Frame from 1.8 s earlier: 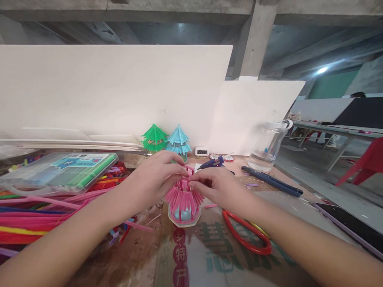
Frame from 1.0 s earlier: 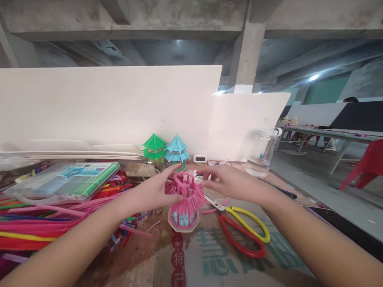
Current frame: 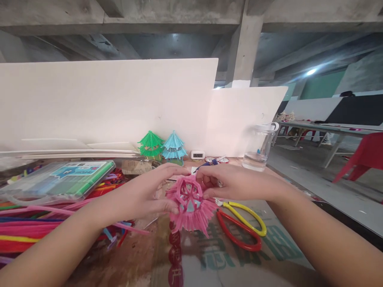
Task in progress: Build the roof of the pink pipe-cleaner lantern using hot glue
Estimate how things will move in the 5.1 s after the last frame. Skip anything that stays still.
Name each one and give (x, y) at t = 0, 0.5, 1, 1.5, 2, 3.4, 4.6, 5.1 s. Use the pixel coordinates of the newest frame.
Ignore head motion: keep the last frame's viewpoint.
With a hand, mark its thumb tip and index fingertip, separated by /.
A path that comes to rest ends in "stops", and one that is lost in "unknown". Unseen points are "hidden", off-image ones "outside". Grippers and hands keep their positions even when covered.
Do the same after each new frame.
pink pipe-cleaner lantern: (191, 204) (191, 208) (190, 207) (187, 200) (181, 192) stops
pink pipe cleaner: (221, 200) (221, 200) (221, 200) (221, 200) (221, 200) (221, 200) (221, 198) (223, 192)
left hand: (177, 202)/(193, 174) (185, 185)/(186, 191) (173, 186)/(175, 179) (175, 202)/(179, 172) (164, 184)/(165, 175) (164, 173)/(162, 172) (175, 193)/(171, 161) (176, 192)/(168, 162)
right hand: (204, 195)/(202, 192) (204, 196)/(206, 196) (213, 184)/(220, 188) (208, 195)/(217, 199) (208, 187)/(209, 192) (217, 166)/(221, 172) (226, 193)/(223, 193) (225, 178)/(227, 182)

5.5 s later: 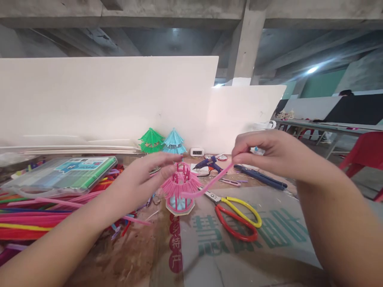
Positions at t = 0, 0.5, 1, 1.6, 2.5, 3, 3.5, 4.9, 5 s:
pink pipe cleaner: (211, 183) (197, 160) (192, 168) (187, 162) (185, 179) (185, 163) (185, 165) (183, 173) (185, 167)
left hand: (177, 167)/(182, 160) (170, 166)/(182, 154) (177, 173)/(179, 172) (169, 161)/(168, 164) (178, 178)/(181, 179) (173, 169)/(172, 167) (165, 168)/(167, 169) (179, 173)/(167, 175) (175, 168)/(162, 172)
right hand: (229, 158)/(236, 165) (213, 148)/(216, 160) (195, 168)/(194, 171) (203, 161)/(197, 164) (193, 177)/(186, 182) (204, 166)/(190, 166) (211, 165)/(200, 169) (200, 172)/(193, 175) (205, 165)/(197, 169)

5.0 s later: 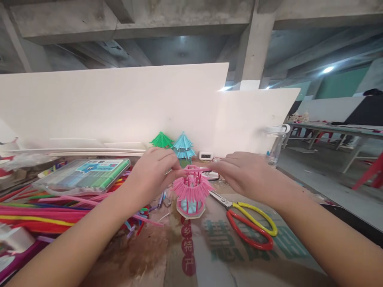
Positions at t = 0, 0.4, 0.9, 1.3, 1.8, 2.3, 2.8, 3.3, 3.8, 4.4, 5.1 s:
pink pipe cleaner: (199, 170) (200, 161) (201, 157) (203, 167) (212, 146) (204, 175) (192, 167) (188, 152) (193, 158) (201, 167) (208, 168)
left hand: (189, 170)/(176, 174) (175, 162)/(171, 166) (181, 165)/(175, 166) (184, 166)/(184, 171) (161, 147)/(162, 154) (174, 172)/(186, 175) (175, 176)/(178, 182) (173, 148)/(178, 157) (186, 155)/(187, 164) (193, 166)/(186, 174) (202, 165)/(204, 170)
right hand: (219, 169)/(210, 172) (233, 154)/(223, 158) (236, 153)/(224, 156) (233, 159)/(219, 164) (248, 142)/(237, 148) (238, 173)/(227, 180) (210, 172)/(205, 180) (201, 151)/(197, 156) (205, 155)/(192, 156) (211, 168)/(205, 171) (215, 169)/(212, 171)

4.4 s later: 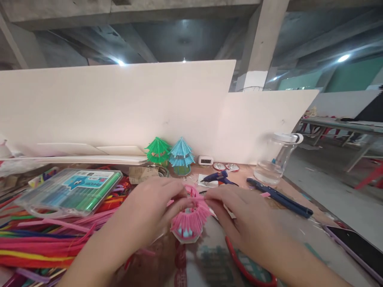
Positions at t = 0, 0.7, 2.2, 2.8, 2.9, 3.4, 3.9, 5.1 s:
pink pipe-cleaner lantern: (189, 218) (189, 218) (193, 213) (196, 215) stops
pink pipe cleaner: (199, 198) (208, 199) (198, 200) (199, 203) stops
left hand: (189, 197)/(181, 205) (200, 196)/(203, 201) (190, 210)/(193, 180) (198, 214)/(199, 184) (198, 214)/(199, 185) (197, 214)/(199, 186) (192, 198)/(196, 203) (192, 199)/(195, 208)
right hand: (211, 202)/(203, 204) (216, 202)/(211, 203) (209, 201)/(200, 201) (210, 202)/(199, 203) (211, 201)/(199, 203) (208, 204)/(197, 205) (208, 204)/(197, 205) (208, 203)/(202, 207)

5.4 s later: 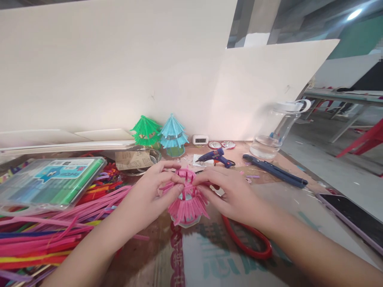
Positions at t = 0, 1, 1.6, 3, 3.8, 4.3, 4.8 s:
pink pipe cleaner: (190, 187) (189, 187) (189, 187) (189, 187) (190, 187) (189, 187) (197, 179)
left hand: (182, 182)/(186, 190) (182, 184)/(187, 191) (182, 183)/(187, 191) (181, 184)/(184, 192) (182, 183)/(185, 191) (180, 183)/(186, 189) (189, 190)/(203, 178)

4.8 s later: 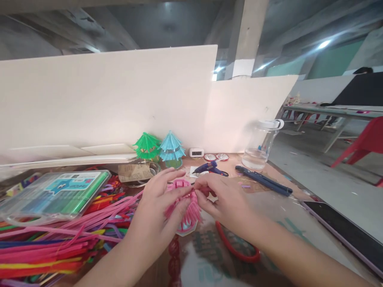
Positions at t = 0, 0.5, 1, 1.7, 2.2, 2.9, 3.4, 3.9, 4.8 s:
pink pipe cleaner: (191, 188) (198, 191) (208, 169) (200, 167) (200, 169) (204, 189) (198, 186) stops
red and yellow scissors: (234, 241) (234, 241) (234, 241) (250, 228) (257, 271) (234, 278) (235, 252) (244, 216) (236, 225)
left hand: (185, 197)/(197, 187) (195, 207)/(205, 199) (178, 189)/(178, 189) (173, 193)/(175, 190) (178, 193)/(180, 191) (183, 198)/(186, 200) (185, 197)/(188, 199) (168, 181)/(172, 174) (167, 181)/(169, 179)
right hand: (197, 190)/(193, 192) (204, 191)/(198, 197) (244, 192)/(240, 179) (241, 224)/(231, 208) (243, 268)/(232, 238) (218, 252)/(196, 217) (207, 233)/(204, 217) (224, 206)/(228, 202) (223, 180)/(223, 168)

